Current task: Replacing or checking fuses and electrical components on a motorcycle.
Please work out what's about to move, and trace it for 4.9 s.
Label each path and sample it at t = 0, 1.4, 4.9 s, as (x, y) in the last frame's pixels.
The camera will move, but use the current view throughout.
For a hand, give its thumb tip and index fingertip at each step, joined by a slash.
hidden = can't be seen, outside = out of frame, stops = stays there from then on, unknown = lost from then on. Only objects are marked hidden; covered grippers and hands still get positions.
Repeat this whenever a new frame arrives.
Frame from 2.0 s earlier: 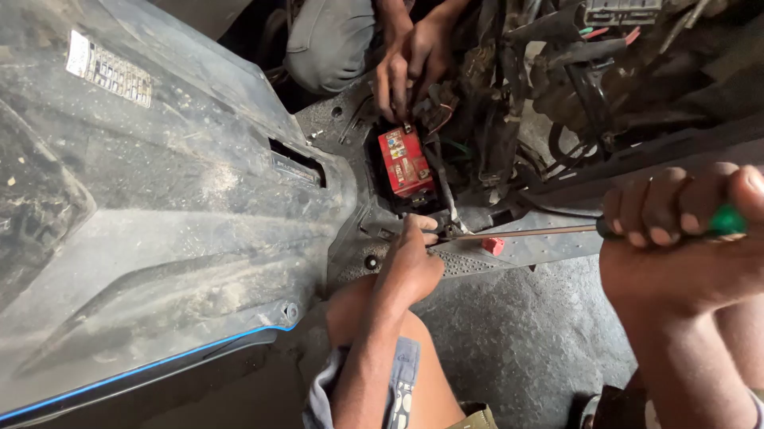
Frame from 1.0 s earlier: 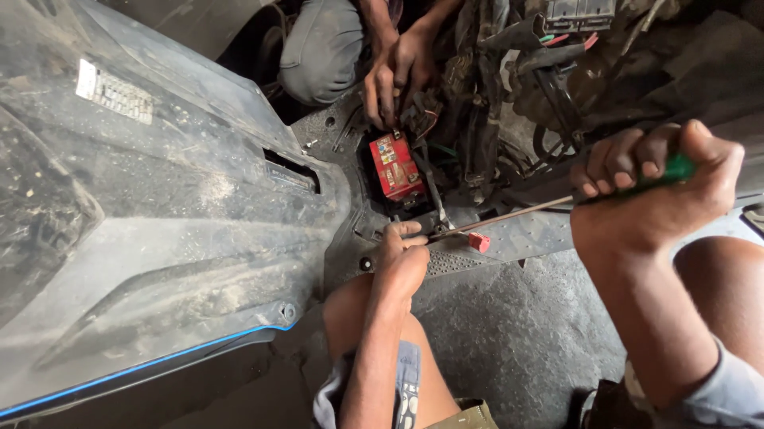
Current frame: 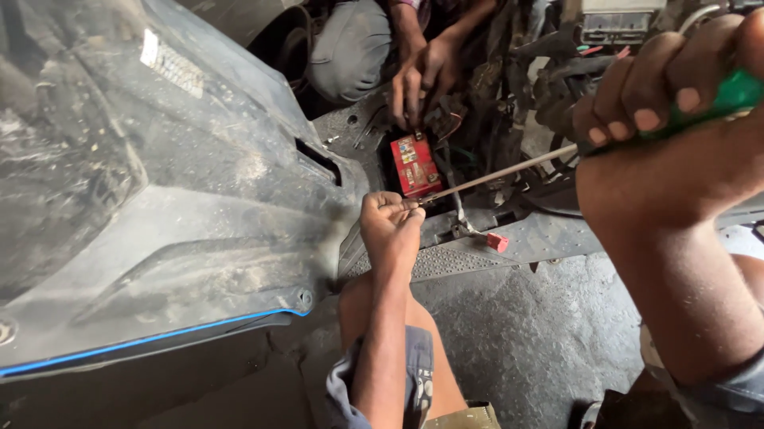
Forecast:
long green-handled screwdriver: (585, 147) (436, 60) (376, 41)
small battery terminal screw: (417, 204) (423, 127) hidden
left hand: (419, 207)/(398, 197) (422, 127)/(412, 115) (418, 133)/(418, 127)
right hand: outside/(707, 133) (552, 98)/(547, 121) outside

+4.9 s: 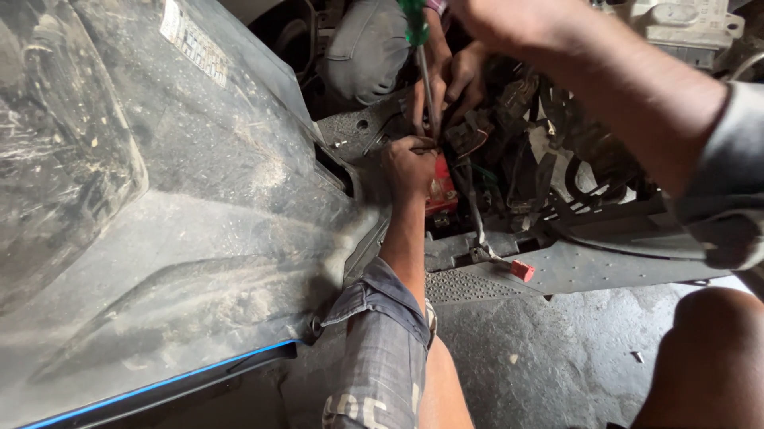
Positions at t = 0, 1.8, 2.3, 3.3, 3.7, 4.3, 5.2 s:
long green-handled screwdriver: (421, 54) hidden (425, 46) (447, 39) (443, 35) (437, 48) (431, 42)

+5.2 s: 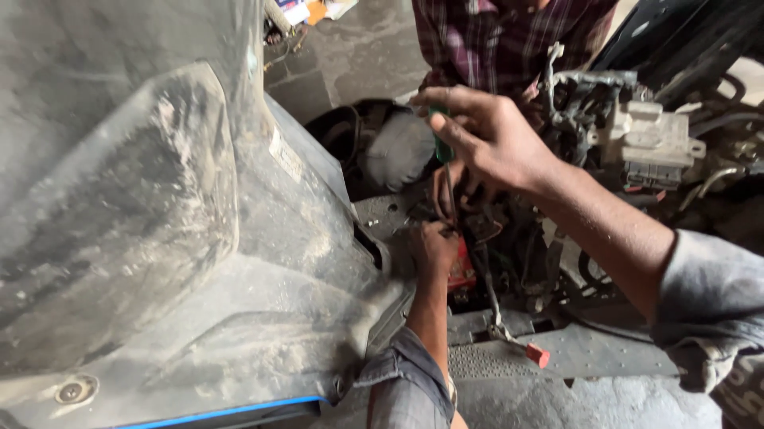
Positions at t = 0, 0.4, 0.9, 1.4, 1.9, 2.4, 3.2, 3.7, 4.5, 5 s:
long green-handled screwdriver: (445, 164) (448, 166) (441, 161) (438, 167) (439, 165) (436, 156) (459, 153) (442, 140) (462, 161) (439, 143)
left hand: (455, 234)/(450, 225) (459, 234)/(457, 224) (459, 235)/(459, 227) (461, 238)/(459, 232) (460, 237)/(461, 233) (459, 234)/(462, 229) (464, 229)/(463, 226) stops
right hand: (431, 123)/(417, 101) (426, 121)/(426, 99) (418, 116)/(419, 85) (410, 119)/(413, 90) (417, 115)/(419, 87) (421, 121)/(415, 92) (434, 41)/(444, 79) (421, 63)/(447, 101) (446, 53)/(449, 82) (408, 55)/(429, 89)

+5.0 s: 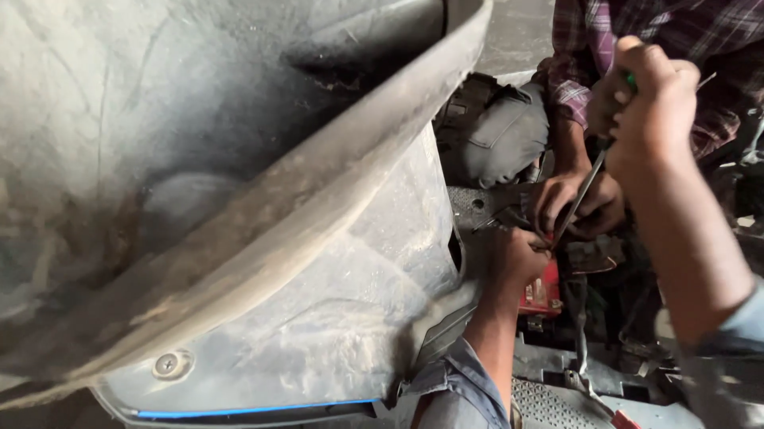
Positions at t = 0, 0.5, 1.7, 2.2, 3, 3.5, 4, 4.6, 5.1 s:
long green-handled screwdriver: (599, 160) (595, 164) hidden outside stops
black fuse box with wires: (590, 255) (590, 255) (590, 255) (590, 255) (601, 266) (617, 327) (607, 306) (618, 355) (640, 323)
left hand: (549, 251)/(547, 243) (551, 251)/(550, 243) (548, 248)/(545, 238) (597, 369)/(592, 346) (611, 289)/(592, 220) (625, 356)/(610, 295) (613, 335)/(607, 277) (592, 367)/(623, 329) (554, 301)/(527, 249)
right hand: (625, 47)/(633, 96) (620, 71)/(638, 110) unknown

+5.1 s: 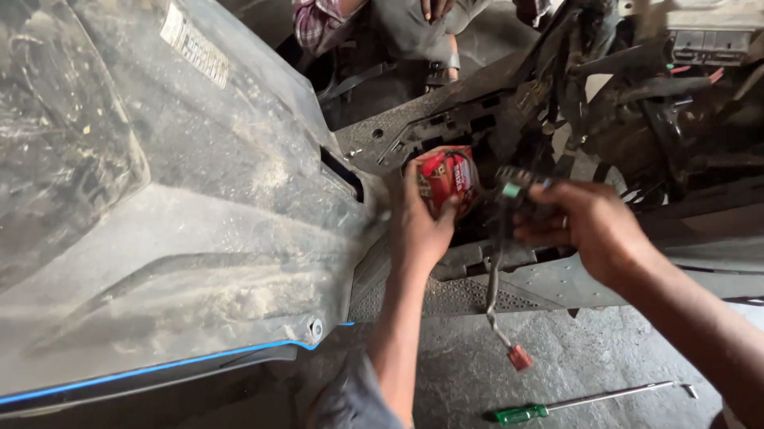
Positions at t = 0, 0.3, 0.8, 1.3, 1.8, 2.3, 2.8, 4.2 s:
black fuse box with wires: (525, 186) (534, 178) (513, 157) (472, 202) (491, 209) stops
left hand: (451, 199)/(407, 159) (465, 194)/(401, 153) (465, 179)/(432, 147) (432, 192)/(426, 149) (478, 203)/(462, 185) (514, 227)/(492, 182) (515, 235)/(489, 180) (516, 231)/(496, 178)
right hand: (540, 192)/(524, 196) (551, 173)/(530, 175) (546, 159)/(523, 166) (500, 211)/(496, 212) (509, 244)/(517, 226) (508, 249)/(512, 228) (519, 249)/(511, 232) (518, 254)/(510, 233)

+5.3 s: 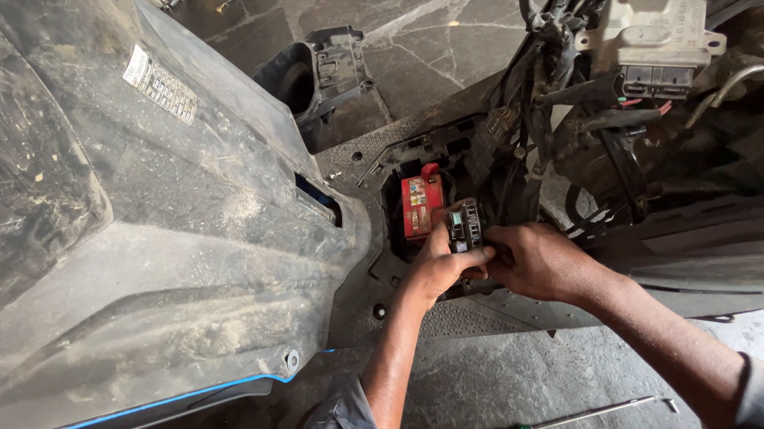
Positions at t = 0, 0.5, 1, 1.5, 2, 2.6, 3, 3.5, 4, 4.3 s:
black fuse box with wires: (463, 226) (463, 228) (464, 228) (464, 228) (466, 230) (465, 230) (432, 234) (442, 235) (457, 233) (462, 229)
left hand: (490, 251)/(471, 203) (488, 249)/(471, 205) (490, 252)/(470, 203) (489, 253)/(471, 203) (488, 257)/(473, 204) (473, 259)/(472, 208) (437, 264)/(435, 213) (447, 259)/(441, 210) (471, 255)/(454, 211) (484, 254)/(471, 209)
right hand: (486, 270)/(490, 252) (484, 272)/(488, 251) (486, 273)/(489, 253) (485, 274)/(488, 250) (485, 251)/(477, 200) (477, 240)/(469, 210) (463, 245)/(453, 207) (470, 247)/(460, 209) (479, 230)/(464, 207) (479, 229)/(475, 216)

